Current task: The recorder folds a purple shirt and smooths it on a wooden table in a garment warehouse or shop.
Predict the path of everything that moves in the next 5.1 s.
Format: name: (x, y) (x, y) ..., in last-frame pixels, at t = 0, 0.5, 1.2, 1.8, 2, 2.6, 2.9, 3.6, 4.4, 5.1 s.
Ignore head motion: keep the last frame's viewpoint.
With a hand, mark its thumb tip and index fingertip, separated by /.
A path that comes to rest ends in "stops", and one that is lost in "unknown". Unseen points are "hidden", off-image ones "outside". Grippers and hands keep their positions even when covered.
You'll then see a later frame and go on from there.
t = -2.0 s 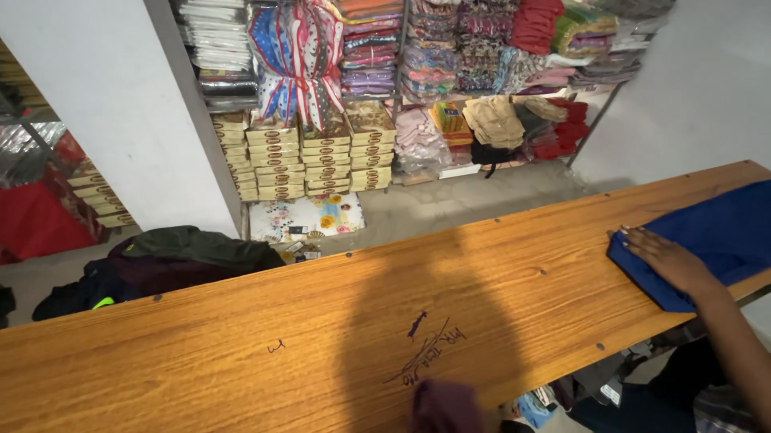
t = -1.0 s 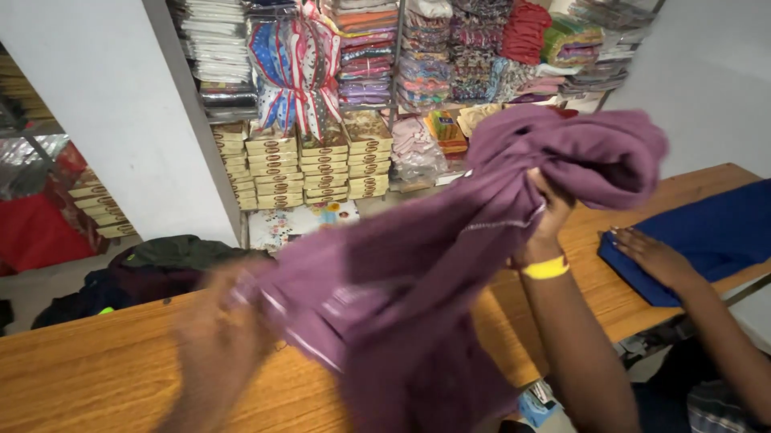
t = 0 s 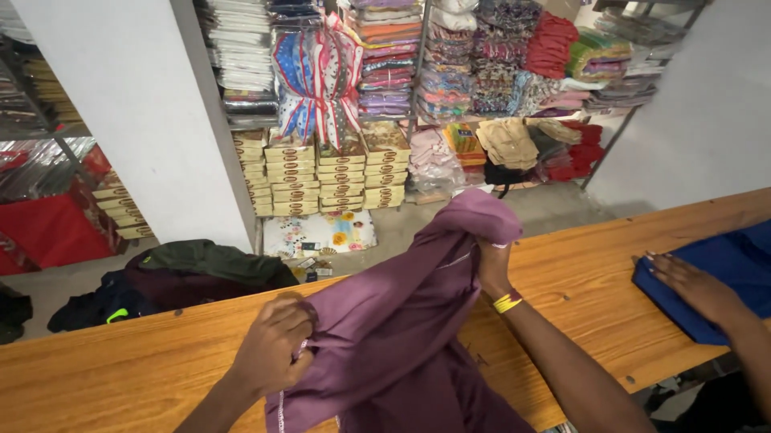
purple shirt: (398, 325) (400, 330) (468, 336) (437, 352) (436, 362) (404, 375) (376, 351) (483, 329) (419, 309) (445, 303)
left hand: (305, 350)/(307, 331) (309, 347)/(312, 314) (455, 414)/(461, 380) (372, 291)/(353, 262) (388, 313)/(388, 275) (350, 275)/(335, 272) (297, 264)/(327, 276) (338, 265)/(325, 262) (268, 248)/(255, 247) (284, 266)/(272, 260)
right hand: (477, 229)/(478, 218) (476, 230)/(476, 218) (461, 235)/(464, 219) (433, 248)/(431, 234) (423, 258)/(420, 242) (403, 280)/(416, 245) outside/(369, 419) (535, 241)/(533, 235) outside/(447, 408) (536, 320)/(535, 305)

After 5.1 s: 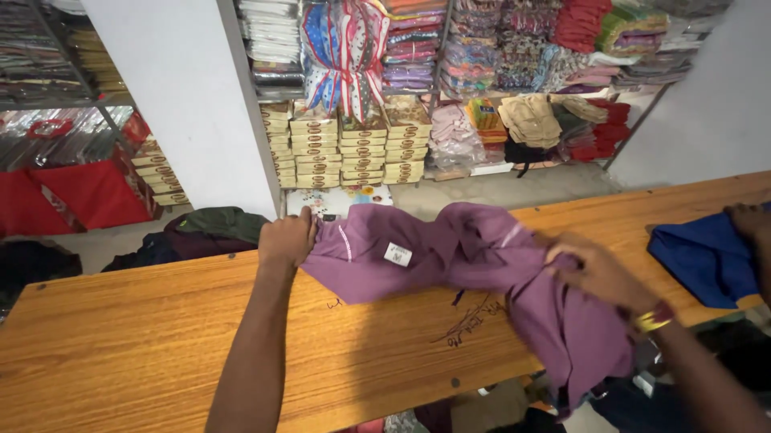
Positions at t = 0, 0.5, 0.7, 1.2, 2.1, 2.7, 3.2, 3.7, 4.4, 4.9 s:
purple shirt: (464, 259) (480, 271) (479, 270) (467, 283) (418, 305) (402, 317) (406, 317) (405, 322) (421, 308) (419, 296)
left hand: (316, 219)/(305, 215) (460, 258)/(429, 240) (432, 261)/(431, 248) (293, 264)/(297, 252) (220, 379)/(219, 340) (157, 370)/(122, 329) (115, 382)/(100, 355) (218, 347)/(232, 307) (293, 226)/(268, 234) (264, 208)/(263, 222)
right hand: (549, 276)/(550, 263) (539, 280)/(552, 256) (527, 288)/(545, 261) (631, 209)/(629, 214) (476, 397)/(470, 349) (543, 384)/(544, 337) (585, 355)/(573, 350) (570, 242)/(555, 235) (460, 212)/(478, 217) (511, 171)/(506, 176)

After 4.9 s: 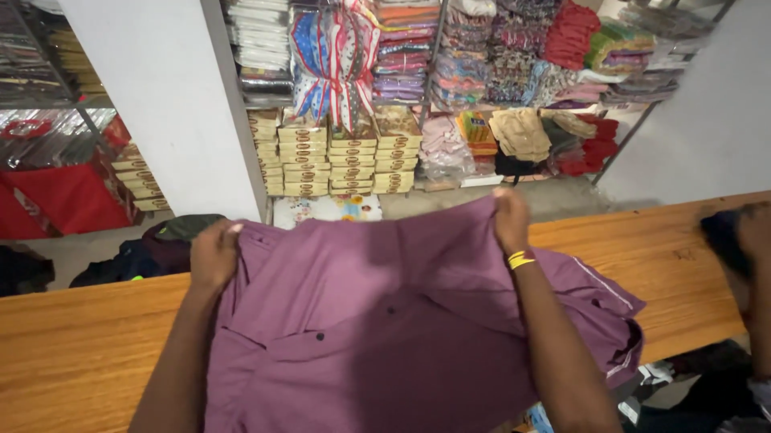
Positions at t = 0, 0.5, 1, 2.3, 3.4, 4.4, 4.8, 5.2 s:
purple shirt: (404, 325) (396, 328) (409, 337) (416, 330) (403, 320) (415, 330) (421, 345) (417, 352)
left hand: (240, 230)/(240, 243) (202, 226)/(198, 216) (307, 247)/(311, 234) (317, 258)/(314, 264) (272, 242)/(273, 267) (300, 273)/(295, 266) (314, 287)/(312, 276) (314, 283)/(314, 273)
right hand: (500, 193)/(495, 197) (570, 192)/(559, 198) (427, 225)/(434, 202) (501, 201)/(501, 192) (539, 187)/(545, 186) (571, 199)/(581, 198) (558, 208)/(561, 201) (523, 216)/(526, 195)

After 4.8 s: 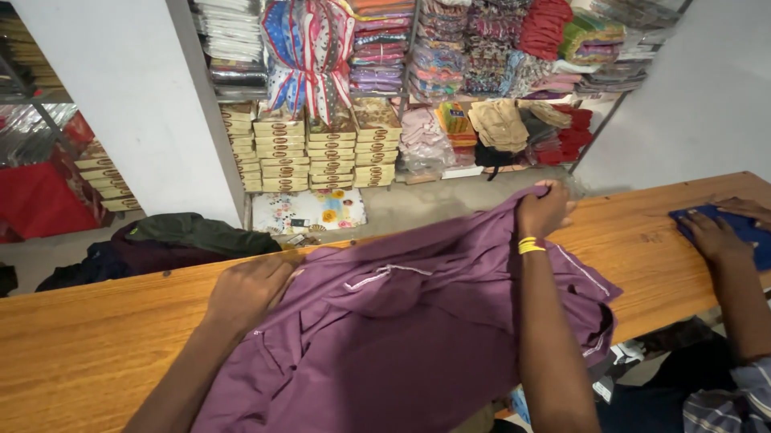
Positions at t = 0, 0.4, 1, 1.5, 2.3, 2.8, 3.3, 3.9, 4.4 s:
purple shirt: (404, 331) (399, 338) (404, 339) (411, 303) (409, 309) (409, 309) (413, 310) stops
left hand: (294, 277)/(292, 267) (294, 273)/(293, 263) (291, 276)/(293, 263) (295, 275)/(294, 266) (298, 274)/(291, 266) (299, 278)/(292, 271) (305, 285)/(295, 279) (317, 299)/(312, 293) (319, 306)/(316, 300)
right hand: (535, 193)/(538, 186) (501, 202)/(504, 181) (364, 295)/(357, 290) (319, 370)/(310, 347) (317, 360)/(311, 350) (314, 372)/(299, 364) (319, 349)/(307, 343) (326, 333)/(312, 331) (321, 332)/(318, 327)

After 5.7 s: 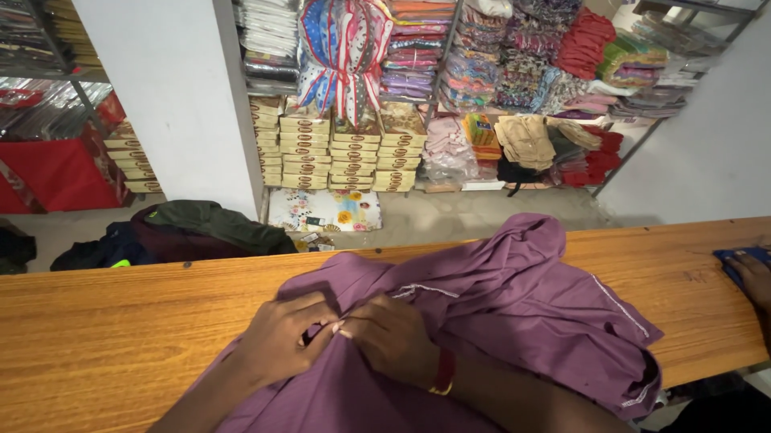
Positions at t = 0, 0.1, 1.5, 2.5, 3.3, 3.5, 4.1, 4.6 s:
purple shirt: (440, 327) (439, 328) (440, 330) (436, 338) (434, 342) (437, 348) (426, 343) (430, 341)
left hand: (331, 330)/(332, 323) (333, 326)/(330, 320) (331, 317)/(328, 310) (302, 295)/(309, 295) (336, 325)/(339, 316) (318, 362)/(307, 357) (290, 261)/(277, 242) (280, 274)/(273, 247)
right hand: (351, 332)/(347, 328) (346, 335)/(348, 327) (348, 341)/(347, 335) (352, 331)/(354, 329) (374, 324)/(372, 319) (363, 333)/(356, 327) (311, 369)/(307, 359) (332, 342)/(326, 336)

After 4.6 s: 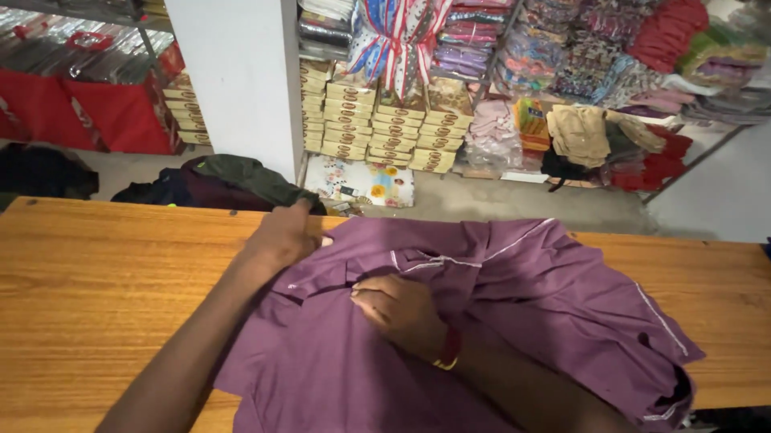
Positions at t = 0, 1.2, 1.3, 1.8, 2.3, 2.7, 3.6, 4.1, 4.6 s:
left hand: (317, 235)/(312, 209) (367, 265)/(385, 245) (373, 266)/(388, 243) (371, 270)/(378, 247) (367, 267)/(368, 246) (371, 271)/(368, 251) (363, 271)/(381, 257) (376, 278)/(383, 261) (361, 278)/(376, 268)
right hand: (360, 305)/(356, 298) (377, 284)/(381, 277) (382, 284)/(384, 276) (390, 278)/(384, 267) (387, 277)/(383, 265) (391, 277)/(385, 266) (385, 272)/(389, 264) (387, 272)/(392, 265) (391, 279)/(396, 267)

